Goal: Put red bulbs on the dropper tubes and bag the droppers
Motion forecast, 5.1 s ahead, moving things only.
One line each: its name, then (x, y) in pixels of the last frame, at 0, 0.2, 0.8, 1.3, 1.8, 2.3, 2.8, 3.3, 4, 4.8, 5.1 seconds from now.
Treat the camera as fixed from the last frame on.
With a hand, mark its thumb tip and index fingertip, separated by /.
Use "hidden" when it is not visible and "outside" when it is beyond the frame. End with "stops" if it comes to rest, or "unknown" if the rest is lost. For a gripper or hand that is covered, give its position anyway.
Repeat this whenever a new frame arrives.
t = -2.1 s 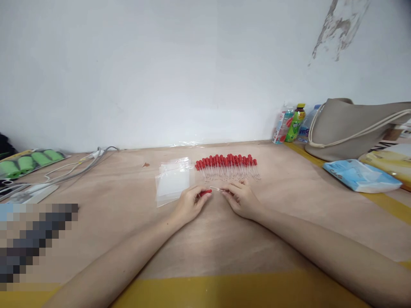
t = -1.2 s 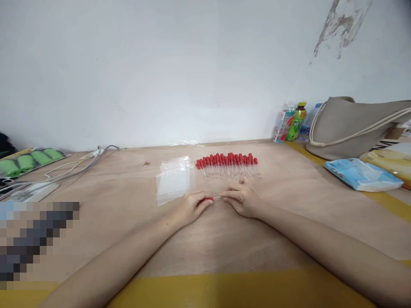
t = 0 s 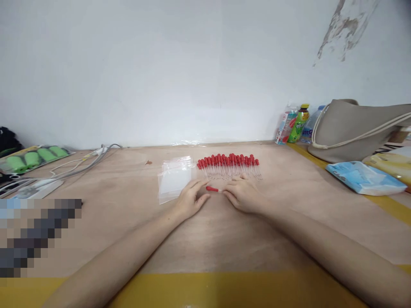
dropper with red bulb: (220, 191) (231, 173) (211, 166) hidden hidden hidden hidden hidden hidden hidden hidden
clear zip bag: (175, 183) (175, 183) (175, 183) (175, 183) (176, 177) (176, 178) (214, 200) (215, 200) (220, 201) stops
dropper with red bulb: hidden hidden hidden hidden hidden hidden hidden hidden hidden (236, 160) (247, 178)
left hand: (209, 194)/(211, 184) (208, 196)/(209, 188) (207, 196)/(209, 187) (199, 189)/(201, 185) (180, 183)/(172, 179) (179, 178)/(182, 173) (204, 207)/(212, 194) (212, 214)/(216, 193) (206, 210)/(211, 195) stops
right hand: (226, 190)/(226, 195) (232, 175)/(232, 181) (208, 163)/(211, 169) (213, 174)/(219, 183) (236, 191)/(245, 199) (235, 190)/(242, 197) (234, 197)/(231, 196) (235, 223)/(220, 205) (237, 184)/(235, 185) (236, 155)/(236, 160) (248, 166)/(254, 161)

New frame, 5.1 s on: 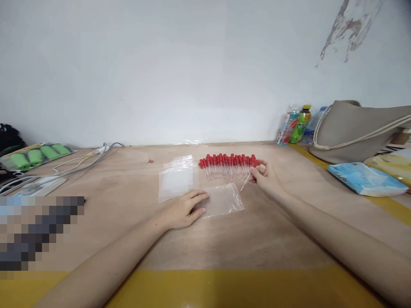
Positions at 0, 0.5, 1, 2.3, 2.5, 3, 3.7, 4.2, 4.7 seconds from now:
dropper with red bulb: (249, 177) (233, 191) (222, 205) stops
dropper with red bulb: hidden hidden hidden hidden (232, 160) (241, 167) (243, 192) (226, 198) (222, 202)
left hand: (205, 210)/(212, 196) (206, 215)/(209, 192) stops
right hand: (249, 166)/(256, 161) (241, 189)/(242, 187) (237, 197)/(233, 200) (231, 160)/(231, 158) (230, 163)/(228, 161) (241, 156)/(243, 152) (251, 181)/(256, 180) (237, 195)/(235, 194) (248, 173)/(248, 173)

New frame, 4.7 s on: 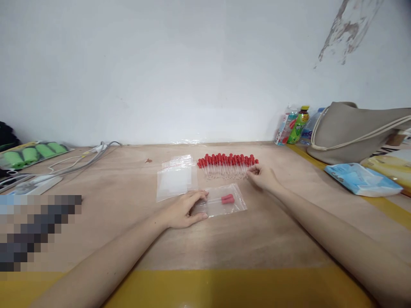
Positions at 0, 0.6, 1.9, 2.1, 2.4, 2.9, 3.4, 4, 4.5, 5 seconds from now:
dropper with red bulb: hidden (244, 164) (237, 192) (227, 198) (220, 200) (220, 200) (220, 200) hidden hidden hidden
dropper with red bulb: hidden hidden hidden hidden hidden (233, 164) (236, 158) (241, 186) (224, 195) (220, 199)
right hand: (246, 173)/(247, 173) (242, 161)/(245, 162) (242, 186)/(244, 184) (237, 195)/(237, 192) (235, 193)/(235, 190) (233, 162)/(234, 166) (236, 158)/(237, 162) (244, 178)/(247, 173) (234, 190)/(238, 189) (233, 195)/(233, 198)

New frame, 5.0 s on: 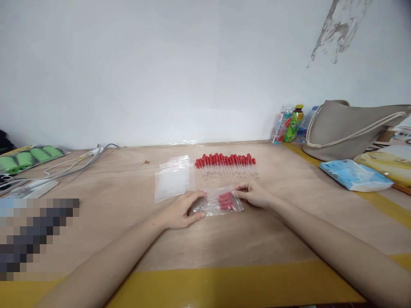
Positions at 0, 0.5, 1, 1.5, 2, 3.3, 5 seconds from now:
clear zip bag: (220, 201) (219, 200) (220, 200) (219, 201) (220, 200) (219, 202) (144, 182)
dropper with red bulb: hidden hidden (236, 162) (247, 174) (231, 189) (215, 195) hidden
left hand: (203, 215)/(208, 196) (204, 217)/(211, 198) (204, 218)/(211, 198) (204, 218)/(211, 199) (204, 217)/(210, 193) (204, 216)/(210, 194) (150, 178)/(147, 169)
right hand: (231, 194)/(230, 197) (238, 176)/(238, 177) (233, 163)/(234, 163) (240, 172)/(251, 158) (238, 181)/(240, 180) (230, 187)/(232, 192) (227, 200)/(229, 199)

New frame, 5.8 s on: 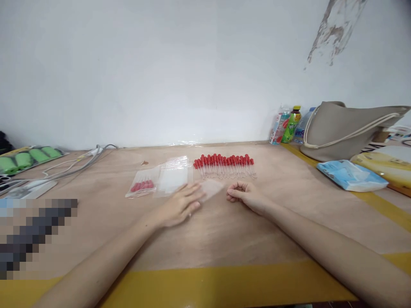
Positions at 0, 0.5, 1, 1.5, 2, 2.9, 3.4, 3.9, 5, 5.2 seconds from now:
clear zip bag: (202, 192) (215, 199) (216, 200) (217, 199) (215, 200) (214, 199) (218, 198) (222, 199) stops
dropper with red bulb: hidden (224, 164) (220, 159) (241, 169) (242, 184) (219, 199) (220, 207) stops
dropper with red bulb: hidden hidden hidden hidden hidden hidden hidden (231, 166) (246, 176) (242, 183)
left hand: (199, 205)/(206, 192) (200, 216)/(215, 206) (205, 222)/(214, 206) (206, 223)/(215, 206) (205, 222)/(214, 205) (206, 222)/(216, 199) (205, 214)/(213, 201) (205, 214)/(213, 202) (205, 214)/(216, 207) (205, 213)/(215, 207)
right hand: (227, 192)/(230, 192) (224, 163)/(222, 162) (216, 156)/(216, 156) (244, 158)/(245, 155) (250, 173)/(255, 172) (230, 202)/(233, 197) (238, 206)/(235, 207) (229, 167)/(229, 170) (241, 175)/(251, 161) (243, 179)/(249, 173)

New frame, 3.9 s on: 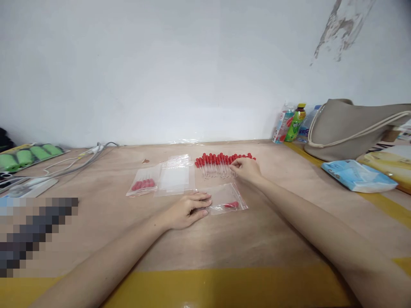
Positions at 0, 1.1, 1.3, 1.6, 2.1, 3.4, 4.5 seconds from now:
dropper with red bulb: (233, 165) (250, 175) (245, 183) (235, 192) (224, 201) (220, 203) (220, 203)
dropper with red bulb: hidden hidden hidden hidden hidden (228, 157) (228, 195)
right hand: (231, 166)/(232, 168) (244, 175)/(254, 160) (245, 178)/(252, 172) (245, 192)/(243, 189) (236, 200)/(231, 199) (226, 158)/(228, 162) (237, 196)/(233, 192)

